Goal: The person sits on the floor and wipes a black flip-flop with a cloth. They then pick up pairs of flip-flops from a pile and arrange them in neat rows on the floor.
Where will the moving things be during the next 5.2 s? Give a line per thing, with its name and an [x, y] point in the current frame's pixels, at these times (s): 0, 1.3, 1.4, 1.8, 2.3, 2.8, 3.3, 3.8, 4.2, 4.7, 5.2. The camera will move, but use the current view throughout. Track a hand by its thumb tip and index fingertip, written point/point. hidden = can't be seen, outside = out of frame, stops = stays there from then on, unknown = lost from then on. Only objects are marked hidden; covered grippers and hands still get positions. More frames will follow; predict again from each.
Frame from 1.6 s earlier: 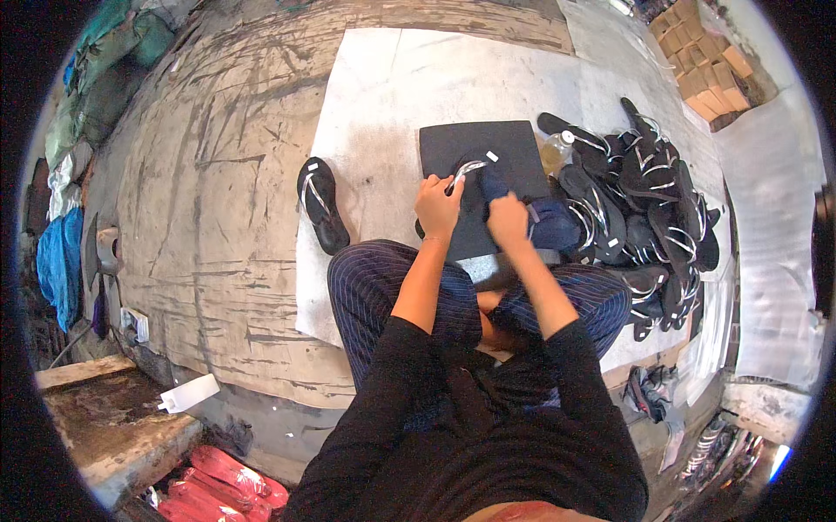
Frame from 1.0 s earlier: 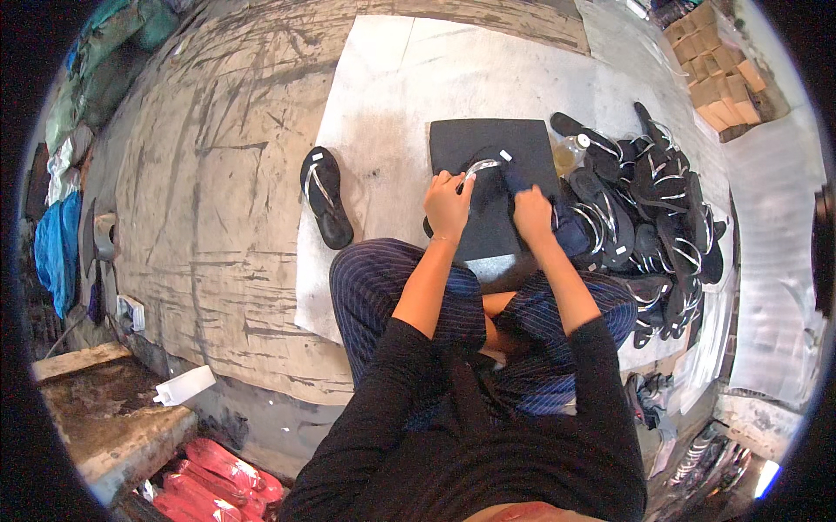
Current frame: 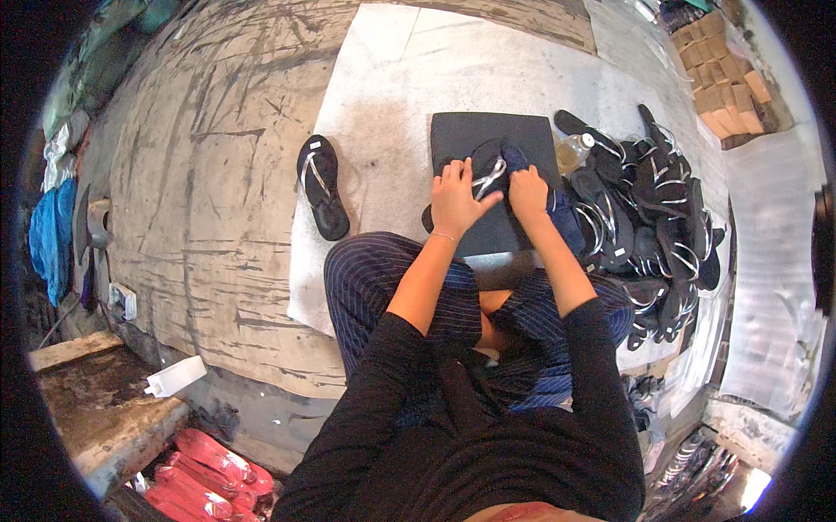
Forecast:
black flip-flop with silver straps: [478, 180] [482, 175] [483, 166] [486, 163] [493, 162] stops
dark blue cloth: [542, 198] [534, 241] [523, 243] [507, 224] [523, 214] [527, 200] [529, 200] [530, 180] [538, 179] [532, 185] [538, 179]
left hand: [493, 193]/[469, 161] [464, 164]/[469, 136] [463, 168]/[447, 145] [474, 185]/[462, 161] [476, 180]/[463, 157] [490, 214]/[463, 161] stops
right hand: [513, 181]/[515, 183] [504, 254]/[511, 250] [503, 241]/[509, 242] [497, 226]/[500, 225] [518, 204]/[520, 203] [523, 192]/[525, 191] [516, 189]/[516, 189] [523, 158]/[524, 161] [534, 158]/[534, 159] [530, 173]/[530, 175] [531, 163]/[533, 163]

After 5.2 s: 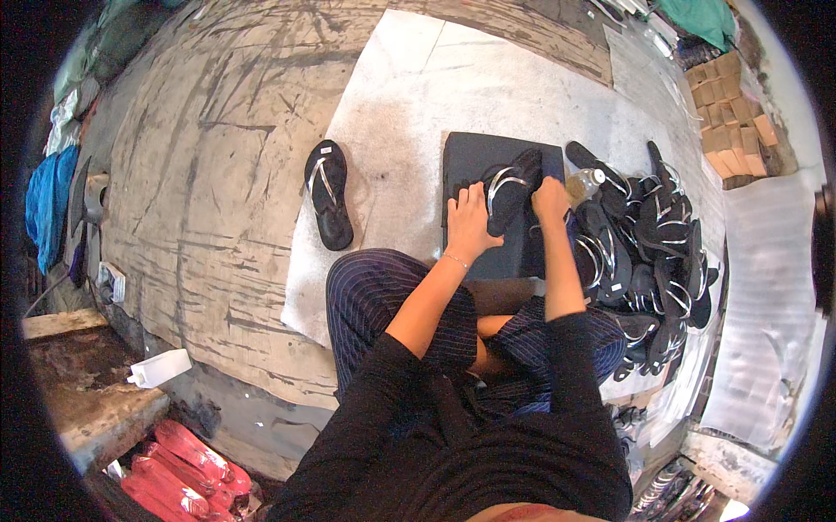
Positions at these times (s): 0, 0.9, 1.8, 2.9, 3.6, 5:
black flip-flop with silver straps: [509, 191] [520, 204] hidden hidden hidden hidden
black flip-flop with silver straps: [329, 194] [329, 194] [325, 189] [494, 204] stops
dark blue cloth: [546, 209] [556, 246] [545, 256] [531, 254] [533, 236] [510, 258]
left hand: [498, 240]/[478, 185] [487, 247]/[488, 188] [351, 210]/[306, 204] [480, 235]/[465, 193] [480, 236]/[464, 194] [475, 209]/[471, 196]
right hand: [541, 192]/[542, 192] [573, 179]/[569, 183] [501, 215]/[517, 225] [509, 241]/[512, 241] [520, 218]/[520, 219] [508, 258]/[509, 254]

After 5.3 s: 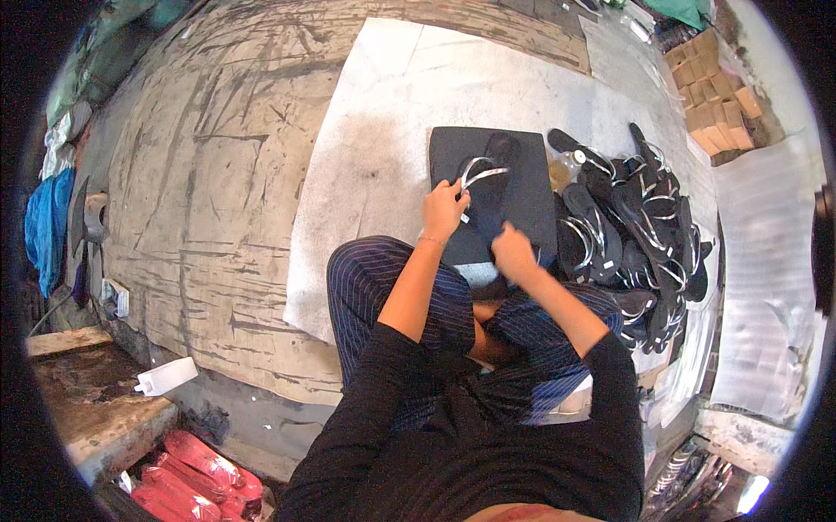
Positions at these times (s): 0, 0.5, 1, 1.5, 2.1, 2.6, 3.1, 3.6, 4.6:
dark blue cloth: [504, 243] [512, 228] [531, 225] [531, 216] [527, 196] [532, 193] [526, 198] [532, 193] [620, 258]
left hand: [469, 196]/[463, 183] [475, 197]/[465, 180] [484, 229]/[467, 178] [484, 231]/[469, 178] [482, 234]/[467, 182] [486, 231]/[471, 179] [485, 232]/[468, 180] [486, 231]/[469, 179] [509, 212]/[506, 175]
right hand: [508, 241]/[510, 239] [510, 230]/[512, 228] [527, 214]/[528, 207] [521, 203]/[525, 197] [521, 184]/[521, 184] [524, 183]/[525, 183] [514, 188]/[516, 185] [523, 184]/[524, 183] [663, 236]/[649, 229]

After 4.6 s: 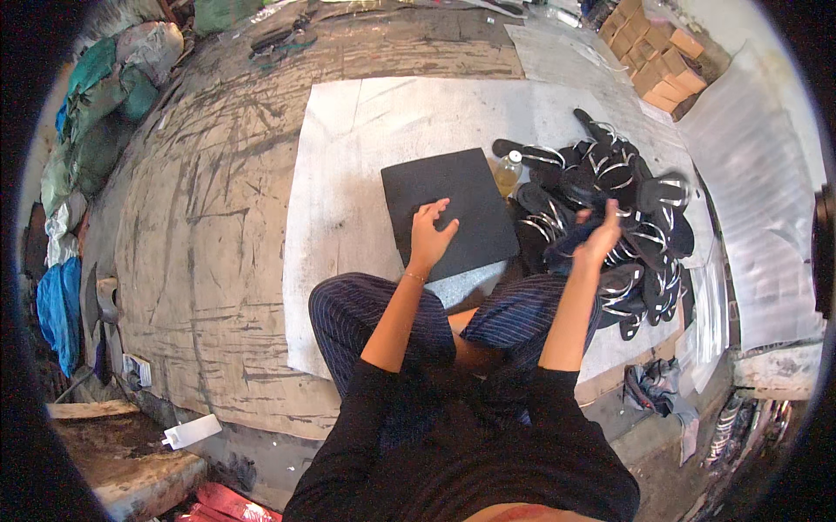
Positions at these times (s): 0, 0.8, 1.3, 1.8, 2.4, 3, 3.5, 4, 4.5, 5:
dark blue cloth: [579, 238] [493, 184] [501, 186] [498, 164] [500, 182] [470, 172] [280, 139] [205, 269] [203, 315] [231, 321]
black square foam pad: [451, 211] [451, 211] [451, 211] [440, 221] [456, 217] [447, 210] [316, 194] [257, 292] [266, 285] [248, 294]
small clear bottle of yellow liquid: [507, 174] [507, 174] [507, 174] [493, 184] [475, 197] [458, 186] [324, 236] [218, 283] [211, 276] [214, 284]
left hand: [462, 228]/[451, 196] [470, 191]/[472, 175] [498, 179]/[495, 168] [399, 220]/[382, 229] [424, 218]/[413, 229] [405, 211]/[408, 217] [281, 208]/[295, 202] [232, 317]/[245, 314] [242, 319]/[250, 331] [247, 330]/[227, 333]
right hand: [614, 202]/[600, 200] [535, 159]/[533, 165] [501, 182]/[510, 156] [503, 152]/[522, 163] [503, 167]/[507, 169] [463, 171]/[480, 133] [286, 142]/[277, 97] [209, 270]/[191, 242] [222, 311]/[196, 307] [268, 316]/[255, 312]

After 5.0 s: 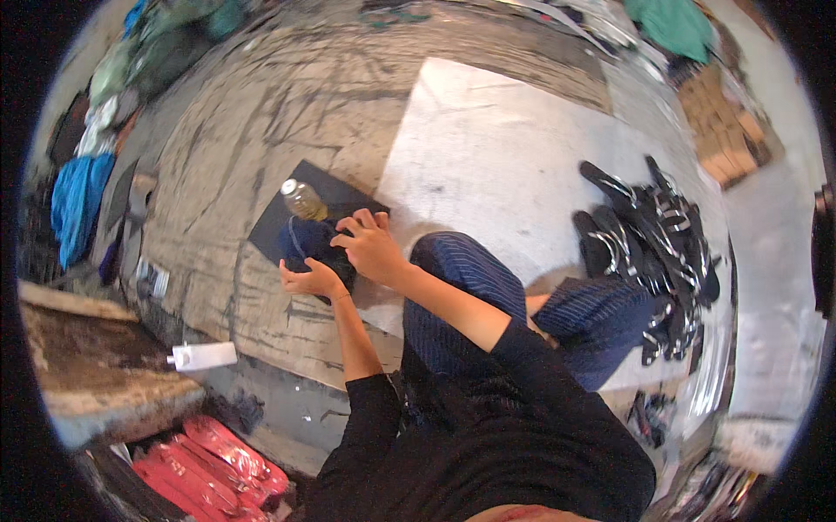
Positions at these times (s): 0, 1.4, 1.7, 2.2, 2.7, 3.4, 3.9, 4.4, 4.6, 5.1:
black square foam pad: [317, 227] [411, 177] stops
black flip-flop with silver straps: hidden hidden hidden hidden hidden hidden hidden [613, 233] [603, 228] [583, 200]
black flip-flop with silver straps: hidden hidden hidden hidden [585, 246] [585, 246] [585, 246] [585, 246] [585, 246] [572, 219]
left hand: [307, 262]/[284, 260] [694, 211]/[688, 182] [737, 174]/[715, 151] [664, 176]/[642, 140] [673, 164]/[658, 138] [636, 78]/[615, 65] [572, 72]/[549, 57] [519, 126]/[499, 110] [493, 134]/[485, 115] [541, 146]/[529, 137]
right hand: [351, 251]/[340, 243] [727, 402]/[737, 394] [753, 387]/[765, 378] [743, 356]/[756, 344] [692, 282]/[696, 271] [764, 363]/[769, 346] [735, 314]/[738, 299] [619, 240]/[627, 233] [594, 248]/[611, 227] [580, 212]/[574, 206]

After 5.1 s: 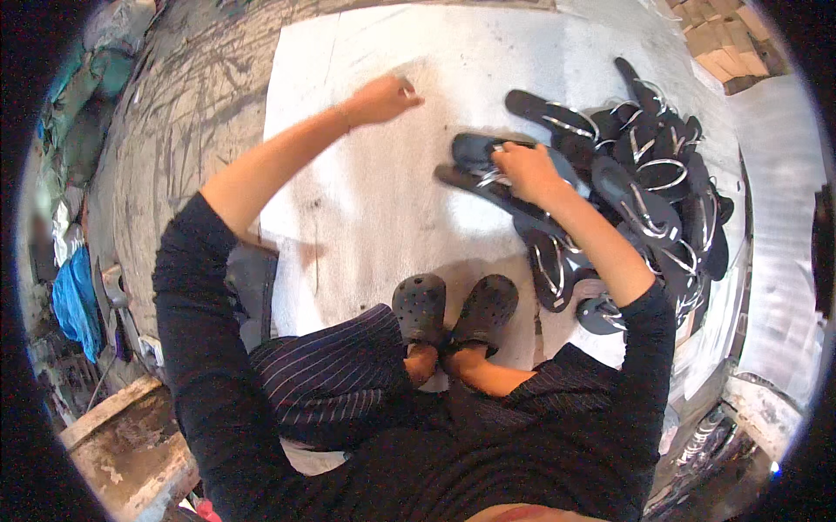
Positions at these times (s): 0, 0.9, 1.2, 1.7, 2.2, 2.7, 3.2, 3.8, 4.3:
black flip-flop with silver straps: [509, 157] [441, 170] [446, 166] [419, 160] [433, 156] [427, 159] [427, 153] [438, 134] [438, 134]
black flip-flop with silver straps: hidden [630, 200] [611, 195] [510, 219] [516, 218] [534, 202] [520, 203] [523, 170] [502, 216]
black flip-flop with silver straps: [551, 116] [551, 116] [551, 116] [551, 116] [551, 116] [551, 116] [551, 116] [531, 157] [496, 169]
left hand: [421, 104]/[408, 91] [431, 186]/[414, 161] [430, 169]/[419, 167] [416, 168]/[402, 161] [425, 171]/[413, 144] [426, 179]/[402, 156] [429, 184]/[405, 157] [437, 137]/[444, 142] [470, 167]/[484, 174]
right hand: [509, 176]/[501, 166] [612, 209]/[625, 180] [613, 209]/[606, 189] [516, 217]/[531, 192] [521, 212]/[553, 198] [547, 197]/[548, 202] [531, 177]/[536, 171] [530, 150]/[518, 145] [504, 208]/[499, 200]

